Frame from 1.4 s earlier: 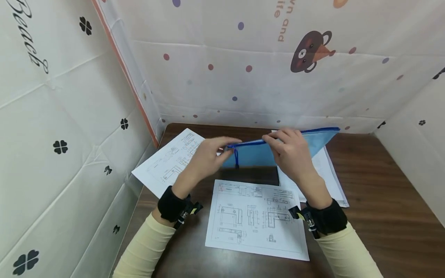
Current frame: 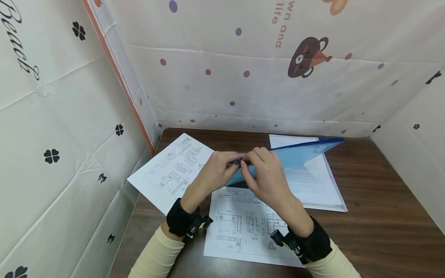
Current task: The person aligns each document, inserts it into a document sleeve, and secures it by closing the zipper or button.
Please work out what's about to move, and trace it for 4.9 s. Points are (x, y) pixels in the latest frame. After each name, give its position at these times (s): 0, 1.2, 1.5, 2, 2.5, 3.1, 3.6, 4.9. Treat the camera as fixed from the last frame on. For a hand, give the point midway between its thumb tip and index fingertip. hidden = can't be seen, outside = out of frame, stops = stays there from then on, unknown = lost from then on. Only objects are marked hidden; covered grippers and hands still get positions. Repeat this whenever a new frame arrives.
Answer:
blue mesh zipper document pouch: (285, 159) (286, 160) (287, 164) (285, 162) (275, 159) (321, 143) (351, 146) (285, 158)
left hand: (246, 161) (247, 163) (244, 164) (245, 161) (240, 158) (255, 172) (281, 160) (298, 185)
right hand: (244, 164) (244, 168) (237, 171) (245, 167) (281, 150) (300, 148) (298, 151) (271, 169)

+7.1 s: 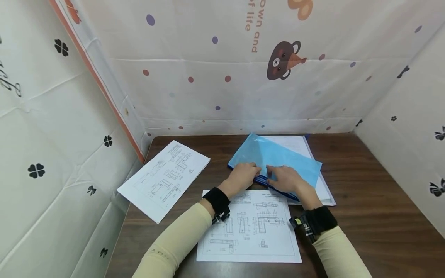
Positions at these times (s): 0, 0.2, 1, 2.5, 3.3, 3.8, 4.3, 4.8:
blue mesh zipper document pouch: (275, 164) (276, 164) (275, 165) (279, 162) (274, 163) (274, 163) (285, 169) (288, 169)
left hand: (260, 176) (261, 175) (270, 188) (284, 181) (294, 177) (293, 175) (285, 180) (255, 197)
right hand: (268, 177) (269, 177) (268, 176) (277, 165) (287, 162) (285, 163) (297, 163) (298, 162)

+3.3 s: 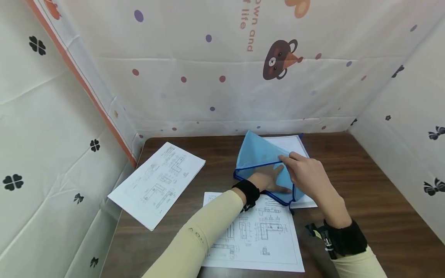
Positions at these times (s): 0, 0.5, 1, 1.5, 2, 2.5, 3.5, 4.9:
blue mesh zipper document pouch: (271, 165) (270, 165) (282, 171) (286, 172) (287, 171) (288, 172) (291, 170) (295, 171)
technical drawing sheets with red mark: (250, 230) (250, 230) (250, 230) (250, 230) (250, 230) (250, 236) (239, 193) (240, 177)
left hand: (291, 178) (290, 177) (282, 182) (252, 200) (251, 202) (255, 209) (223, 179) (222, 172)
right hand: (284, 164) (283, 166) (295, 165) (295, 165) (297, 165) (297, 165) (297, 165) (295, 161)

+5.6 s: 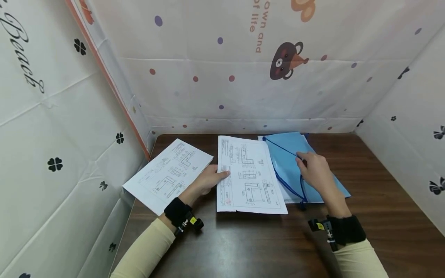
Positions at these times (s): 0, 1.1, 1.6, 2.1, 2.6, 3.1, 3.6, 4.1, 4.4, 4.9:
technical drawing sheets with red mark: (248, 175) (260, 177) (262, 179) (259, 183) (258, 181) (257, 179) (256, 174) (258, 182) stops
left hand: (232, 172) (244, 175) (247, 176) (244, 180) (244, 178) (244, 176) (240, 173) (242, 177) (244, 178) (246, 176)
right hand: (300, 157) (296, 166) (295, 168) (290, 169) (285, 170) stops

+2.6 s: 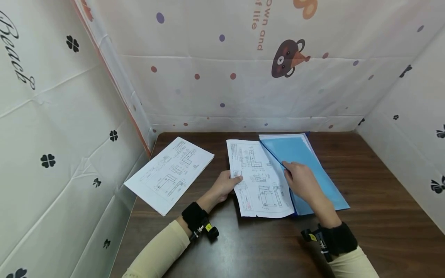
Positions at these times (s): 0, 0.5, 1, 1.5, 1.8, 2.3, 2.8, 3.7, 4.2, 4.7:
blue mesh zipper document pouch: (301, 173) (300, 173) (301, 172) (301, 172) (299, 172) (298, 173) (298, 172) (290, 173) (284, 175) (279, 176)
technical drawing sheets with red mark: (259, 179) (258, 177) (257, 172) (259, 180) (259, 180) (258, 179) (262, 176) (266, 178) (270, 177) (273, 177)
left hand: (245, 176) (246, 174) (241, 171) (243, 175) (245, 177) (247, 174) (250, 174) (256, 175) (261, 175) (264, 176)
right hand: (286, 168) (285, 167) (287, 167) (287, 166) (285, 167) (286, 166) (285, 163) (274, 167) (267, 167) (261, 169)

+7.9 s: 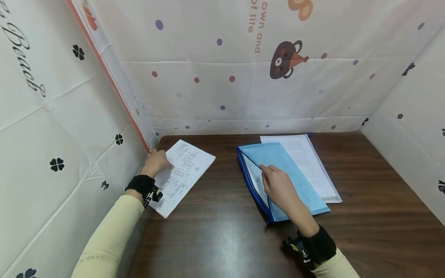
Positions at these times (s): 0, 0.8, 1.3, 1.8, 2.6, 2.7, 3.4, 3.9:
stack of technical drawing sheets: (175, 176) (179, 177) (185, 180) (197, 188) (203, 177) (204, 177) (210, 181) (215, 186)
left hand: (167, 162) (166, 161) (175, 165) (185, 179) (187, 173) (188, 173) (197, 176) (202, 178)
right hand: (262, 171) (264, 173) (266, 174) (267, 171) (270, 167) stops

